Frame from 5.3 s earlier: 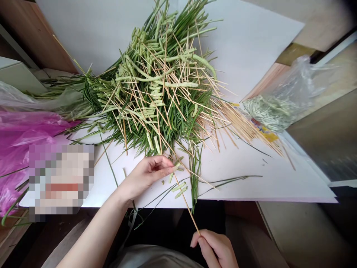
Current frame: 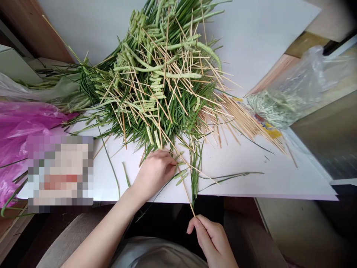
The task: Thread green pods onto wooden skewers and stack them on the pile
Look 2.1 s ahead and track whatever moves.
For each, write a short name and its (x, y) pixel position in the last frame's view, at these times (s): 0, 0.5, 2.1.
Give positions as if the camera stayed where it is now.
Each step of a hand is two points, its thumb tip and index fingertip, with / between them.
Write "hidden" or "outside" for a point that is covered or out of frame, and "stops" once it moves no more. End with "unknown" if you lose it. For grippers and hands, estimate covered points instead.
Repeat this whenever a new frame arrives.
wooden skewer with green pod pieces: (187, 191) (186, 190) (195, 192)
left hand: (174, 165)/(176, 168) (173, 165)/(176, 168) (164, 153)/(167, 151)
right hand: (194, 217)/(190, 238) (192, 216)/(190, 237) (201, 220)/(195, 240)

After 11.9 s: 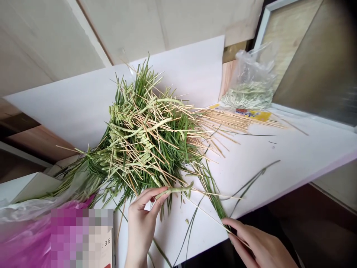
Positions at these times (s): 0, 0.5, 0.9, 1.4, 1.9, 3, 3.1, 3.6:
bare wooden skewer: hidden (217, 224) (216, 222) (226, 229) (219, 230) (223, 230) stops
long pale green pod: (172, 191) (168, 190) (170, 190) (201, 218) (202, 221) (205, 215) (205, 215) (209, 218)
left hand: (167, 194)/(166, 189) (163, 194)/(160, 188) (163, 194)/(161, 190) (202, 219)/(205, 218) (202, 223)/(205, 227) (204, 211)/(198, 231) (204, 211)/(197, 231) (208, 210)/(200, 230)

